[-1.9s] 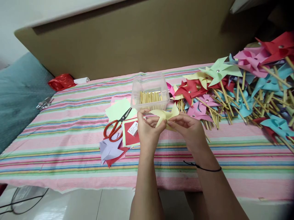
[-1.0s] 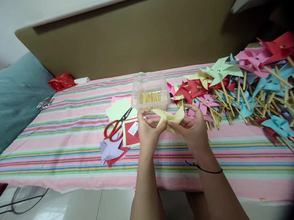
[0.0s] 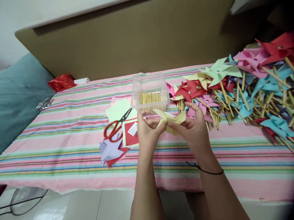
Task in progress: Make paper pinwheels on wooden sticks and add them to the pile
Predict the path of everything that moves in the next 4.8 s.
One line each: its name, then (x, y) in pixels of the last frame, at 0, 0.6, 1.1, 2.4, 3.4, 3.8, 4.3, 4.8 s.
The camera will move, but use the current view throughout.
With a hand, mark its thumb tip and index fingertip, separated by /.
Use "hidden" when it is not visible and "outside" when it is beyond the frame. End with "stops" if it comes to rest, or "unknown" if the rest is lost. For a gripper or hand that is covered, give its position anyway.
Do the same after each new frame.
yellow paper pinwheel head: (169, 120) (170, 122) (170, 121) (148, 119) (127, 121) (127, 123) (134, 123) (151, 126)
wooden stick: hidden hidden hidden hidden hidden hidden (157, 116) (167, 126)
left hand: (168, 120)/(151, 114) (170, 122)/(153, 114) (170, 121)/(154, 113) (146, 117)/(134, 113) (124, 119)/(115, 120) (122, 120)/(115, 118) (134, 119)/(128, 110) (153, 121)/(138, 104)
right hand: (170, 123)/(184, 104) (169, 123)/(184, 104) (171, 122)/(185, 104) (169, 120)/(177, 107) (147, 102)/(150, 102) (147, 91)/(146, 93) (160, 120)/(158, 127) (175, 130)/(169, 138)

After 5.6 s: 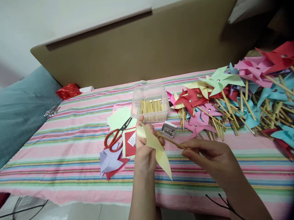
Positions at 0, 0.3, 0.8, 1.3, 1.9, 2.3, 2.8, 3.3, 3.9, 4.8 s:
yellow paper pinwheel head: (154, 144) (154, 143) (155, 144) (157, 148) (158, 153) (158, 151) (152, 130) (156, 119) (162, 117) (166, 113)
wooden stick: (172, 141) (171, 140) (172, 141) (174, 144) (173, 149) (171, 150) (175, 143) (170, 134) (175, 133) (178, 130)
left hand: (160, 138)/(141, 116) (160, 138)/(138, 115) (159, 138)/(137, 114) (158, 138)/(138, 111) (154, 140)/(140, 112) (153, 140)/(140, 116) (151, 128)/(135, 118) (150, 122)/(136, 120) (175, 127)/(151, 118) (169, 126)/(156, 122)
right hand: (180, 151)/(178, 148) (179, 150)/(176, 148) (180, 152)/(176, 147) (184, 155)/(180, 148) (183, 158)/(178, 153) (181, 158)/(174, 153) (178, 147)/(172, 141) (178, 143)/(174, 141) (182, 143)/(178, 140) (184, 140)/(180, 137)

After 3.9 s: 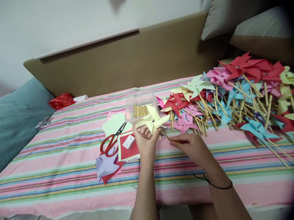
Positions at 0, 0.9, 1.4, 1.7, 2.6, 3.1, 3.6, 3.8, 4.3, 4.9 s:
yellow paper pinwheel head: (153, 120) (156, 117) (160, 113) (162, 111) (164, 104) outside (245, 123) stops
wooden stick: (164, 134) (167, 131) (169, 130) (170, 126) (177, 119) outside (270, 146) (270, 148) stops
left hand: (162, 128)/(142, 122) (157, 127)/(147, 125) (152, 123)/(151, 124) (160, 125)/(160, 129) (185, 125)/(182, 122) (197, 138)/(193, 135) (196, 143)/(195, 142) (194, 142)/(193, 141) (172, 164)/(174, 158) outside
right hand: (170, 142)/(167, 139) (172, 139)/(169, 137) (172, 138)/(170, 136) (174, 137)/(172, 134) (185, 129)/(181, 130) outside outside/(282, 154) (287, 148)/(279, 149) outside outside

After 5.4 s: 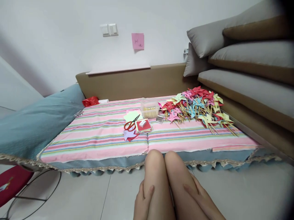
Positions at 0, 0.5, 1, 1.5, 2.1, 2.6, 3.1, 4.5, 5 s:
small white labelled box: (142, 123) (142, 123) (142, 124) (137, 123) (134, 124) (135, 124) (133, 125) (143, 123) (143, 123)
red paper square with diagonal cuts: (143, 125) (143, 125) (143, 125) (145, 126) (144, 125) (144, 124) (144, 123) (160, 131) (171, 156)
left hand: (159, 198)/(147, 176) (158, 158)/(151, 148) (142, 127)/(138, 123) (138, 123)/(135, 123) (135, 124)/(134, 125) (137, 124)/(135, 125) (134, 125)/(133, 127) (155, 129)/(156, 129) (169, 153)/(166, 149)

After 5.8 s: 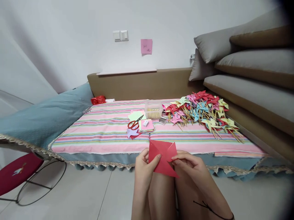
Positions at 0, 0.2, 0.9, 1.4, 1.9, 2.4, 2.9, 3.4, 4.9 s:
red paper square with diagonal cuts: (163, 157) (165, 153) (170, 135) (169, 135) (168, 135) (168, 136) (168, 136) (168, 136) (170, 147)
left hand: (163, 154)/(159, 149) (167, 153)/(162, 148) (166, 130)/(163, 132) (171, 133)/(164, 132) (170, 133)/(161, 132) (168, 133)/(159, 131) (169, 134)/(159, 131) (169, 134)/(159, 131) (165, 138)/(164, 135)
right hand: (175, 159)/(171, 160) (175, 153)/(173, 156) (175, 135)/(185, 131) (174, 135)/(182, 129) (172, 135)/(178, 130) (171, 134)/(178, 130) (171, 136)/(177, 130) (171, 136)/(177, 130) (171, 144)/(171, 134)

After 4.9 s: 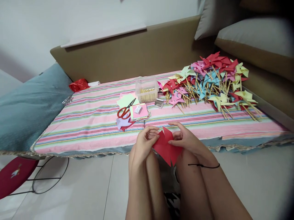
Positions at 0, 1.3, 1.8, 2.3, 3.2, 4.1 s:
red paper square with diagonal cuts: (167, 145) (165, 111) (164, 115) (163, 116) (164, 107) (163, 109)
left hand: (161, 135)/(159, 130) (165, 103)/(160, 103) (166, 111)/(160, 107) (165, 112)/(159, 108) (164, 101)/(152, 97) (163, 105)/(152, 96)
right hand: (168, 142)/(168, 126) (166, 108)/(167, 97) (165, 112)/(166, 101) (164, 112)/(166, 101) (165, 103)/(174, 96) (165, 106)/(171, 96)

